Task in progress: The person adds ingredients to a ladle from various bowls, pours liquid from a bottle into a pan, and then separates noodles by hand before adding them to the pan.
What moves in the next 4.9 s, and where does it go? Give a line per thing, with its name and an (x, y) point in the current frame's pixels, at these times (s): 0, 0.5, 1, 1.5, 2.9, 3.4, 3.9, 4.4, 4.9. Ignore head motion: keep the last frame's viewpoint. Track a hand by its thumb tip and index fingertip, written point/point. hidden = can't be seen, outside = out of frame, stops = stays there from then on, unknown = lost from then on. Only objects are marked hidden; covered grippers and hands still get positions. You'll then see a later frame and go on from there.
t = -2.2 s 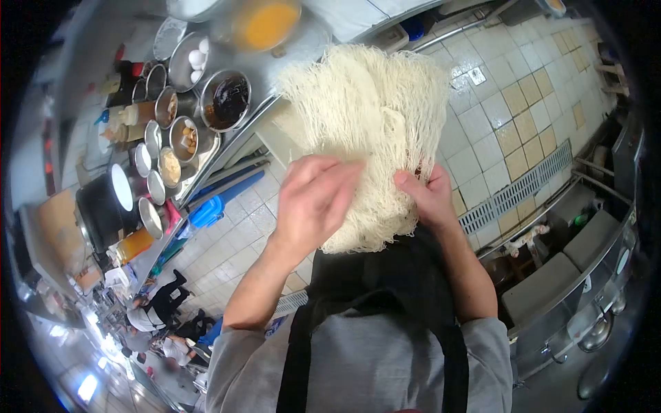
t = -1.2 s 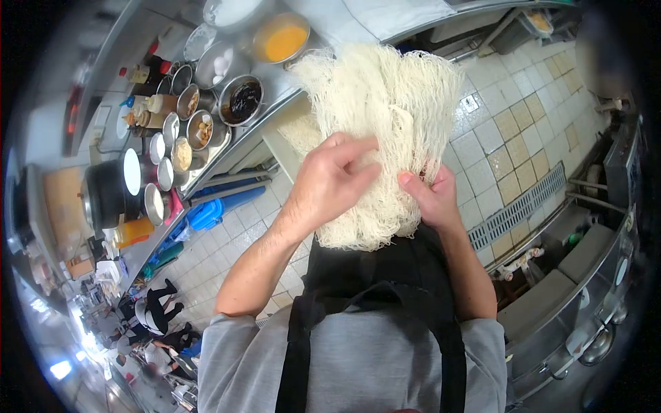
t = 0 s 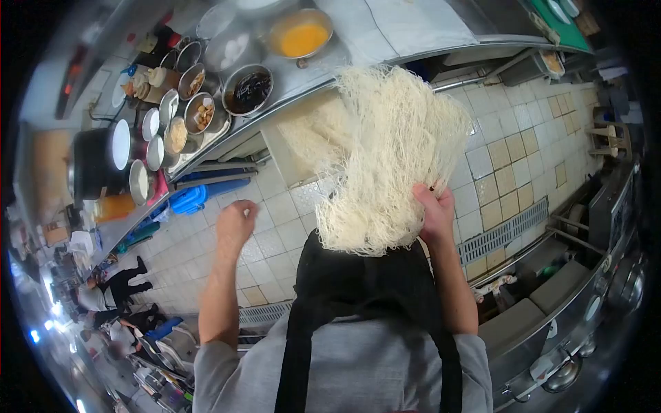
large bundle of dried noodles: (390, 160) (369, 167) (407, 184) (400, 166) (411, 173) (419, 180) (414, 179) stops
small piece of dried noodles: (315, 139) (315, 139) (308, 134) (304, 176) (302, 126) (315, 138) (321, 134) (305, 130) (324, 127)
left hand: (256, 206)/(250, 195) (332, 185)/(325, 169) (305, 138)/(288, 148) (292, 185)/(292, 170) (340, 124)/(340, 120) (306, 130)/(300, 122) (317, 129)/(324, 118) (313, 143)/(298, 139) (318, 123)/(313, 125)
right hand: (417, 183)/(415, 165) (406, 186)/(406, 177) (421, 193)/(430, 184) (412, 178)/(416, 170) (418, 195)/(432, 186) (424, 195)/(432, 194) (424, 194)/(425, 191) (424, 193)/(428, 194) (417, 195)/(426, 199)

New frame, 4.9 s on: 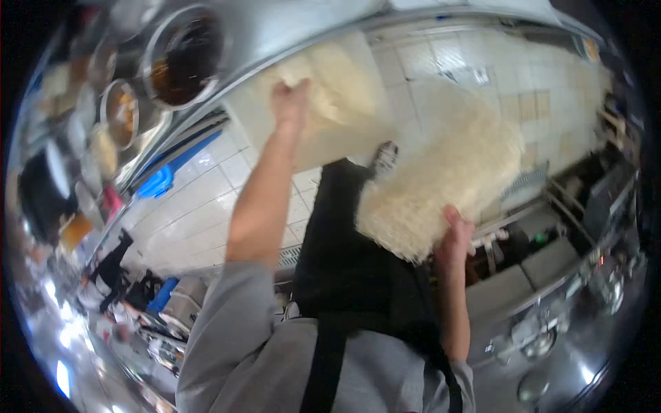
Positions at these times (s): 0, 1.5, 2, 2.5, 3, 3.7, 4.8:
large bundle of dried noodles: (442, 176) (463, 182) (470, 198) (460, 171) (466, 173) (475, 176) (466, 156)
left hand: (307, 79)/(299, 81) (393, 170)/(398, 130) (283, 122)/(301, 102) (309, 103)/(311, 92) (272, 147)/(263, 133) (298, 100)/(288, 99) (383, 240)/(367, 202)
right hand: (449, 208)/(453, 200) (462, 216)/(466, 198) (480, 237)/(472, 214) (465, 203)/(463, 187) (471, 205)/(471, 191) (483, 210)/(481, 190) (464, 204)/(457, 180)

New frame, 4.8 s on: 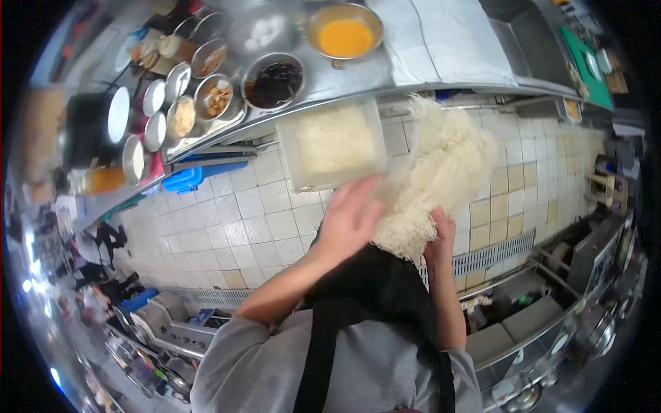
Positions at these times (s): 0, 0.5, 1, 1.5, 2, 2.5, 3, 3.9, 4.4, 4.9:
large bundle of dried noodles: (436, 178) (465, 174) (321, 124) (199, 280) (228, 406) outside outside (466, 408) (493, 404) (491, 394)
translucent plastic noodle bin: (333, 145) (332, 134) (271, 141) hidden hidden hidden hidden hidden hidden hidden
left hand: (378, 198)/(371, 176) (327, 177)/(324, 172) (295, 233)/(295, 216) (194, 337)/(196, 313) outside/(219, 409) outside outside (491, 410)/(478, 406) (516, 409)/(503, 403) (516, 399)/(505, 391)
right hand: (434, 208)/(431, 197) (473, 213)/(474, 200) (358, 152)/(360, 131) (216, 240)/(222, 234) (223, 399)/(217, 380) outside/(218, 394) outside (342, 409)/(344, 403) (382, 405)/(384, 398) (381, 405)/(383, 394)

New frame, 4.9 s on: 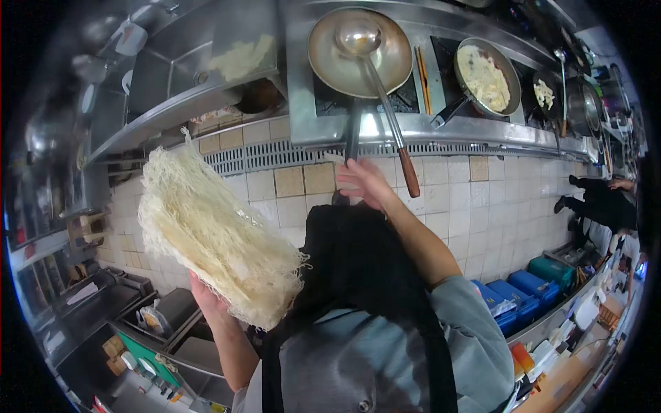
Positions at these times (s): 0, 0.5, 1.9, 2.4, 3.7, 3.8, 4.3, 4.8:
large bundle of dried noodles: (217, 235) (221, 228) (226, 220) (236, 197) (333, 136) (328, 136) (340, 120) (340, 111)
steel ladle with wooden handle: (384, 101) (384, 101) (379, 109) (464, 112) (494, 113) (499, 114) (521, 137) (517, 148)
left hand: (190, 262)/(200, 241) (188, 255)/(204, 235) (194, 247)/(211, 230) (201, 219)/(222, 198) (295, 171)/(301, 148) (289, 168)/(299, 147) (302, 139)/(315, 124) (294, 127)/(313, 107)
right hand: (351, 158)/(348, 161) (353, 143)/(355, 144) (395, 139)/(375, 143) (463, 173)/(466, 161) (513, 132)/(500, 126) (518, 130)/(507, 125) (535, 161)/(527, 156) (528, 177)/(523, 178)

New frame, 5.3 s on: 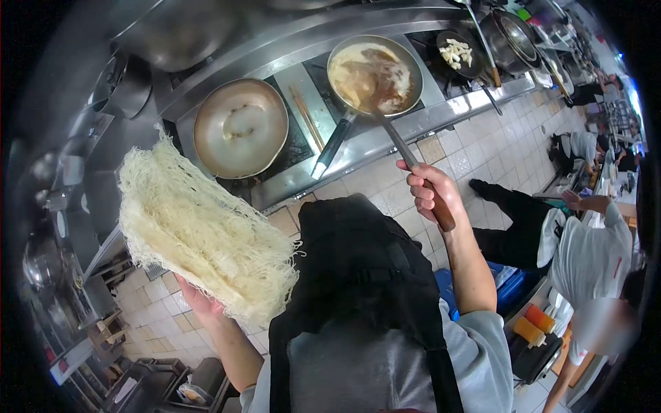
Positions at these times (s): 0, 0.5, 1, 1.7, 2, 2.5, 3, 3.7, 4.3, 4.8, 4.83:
steel ladle with wooden handle: (400, 142) (424, 139) (439, 118) (401, 116) (413, 123) (433, 133) (445, 134) (440, 139) (431, 134) (440, 131) (440, 131)
left hand: (176, 269)/(185, 240) (182, 271)/(192, 242) (184, 275)/(193, 246) (181, 285)/(187, 255) (184, 281)/(189, 252) (184, 266)/(193, 239) (181, 264)/(194, 234) (180, 266)/(188, 236) (187, 262)/(197, 236) (182, 271)/(191, 245) (181, 270)/(191, 245)
right hand: (417, 168)/(404, 165) (431, 170)/(425, 161) (444, 160)/(444, 149) (417, 145)/(409, 142) (428, 155)/(417, 150) (441, 174)/(436, 166) (447, 179)/(445, 167) (443, 184)/(442, 173) (435, 187)/(438, 170) (443, 180)/(446, 164) (444, 180)/(447, 164)

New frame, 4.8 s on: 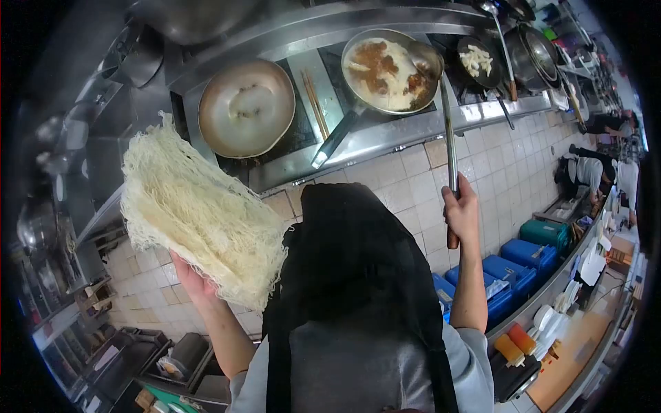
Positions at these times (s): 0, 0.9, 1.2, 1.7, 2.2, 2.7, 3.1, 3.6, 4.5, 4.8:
large bundle of dried noodles: (201, 215) (200, 277) (219, 307) (211, 291) (172, 283) (176, 288) (149, 271) (166, 257) (226, 211) (219, 217)
steel ladle with wooden handle: (449, 137) (447, 90) (435, 85) (445, 90) stops
wire mesh skimmer: hidden hidden hidden hidden (108, 66) (97, 87) (148, 45) outside (465, 74) (450, 77)
left hand: (171, 246)/(184, 221) (188, 316)/(188, 289) (204, 339)/(201, 304) (203, 331)/(198, 300) (167, 314)/(168, 293) (173, 316)/(176, 297) (145, 298)/(148, 287) unknown
right hand: (446, 187)/(451, 171) (446, 122)/(445, 120) (432, 120)/(437, 108) (460, 86)/(458, 76) (181, 100)/(187, 94) (117, 101)/(118, 101) (182, 63)/(183, 61) (420, 79)/(412, 62) (476, 134)/(470, 126) (470, 126)/(466, 115)

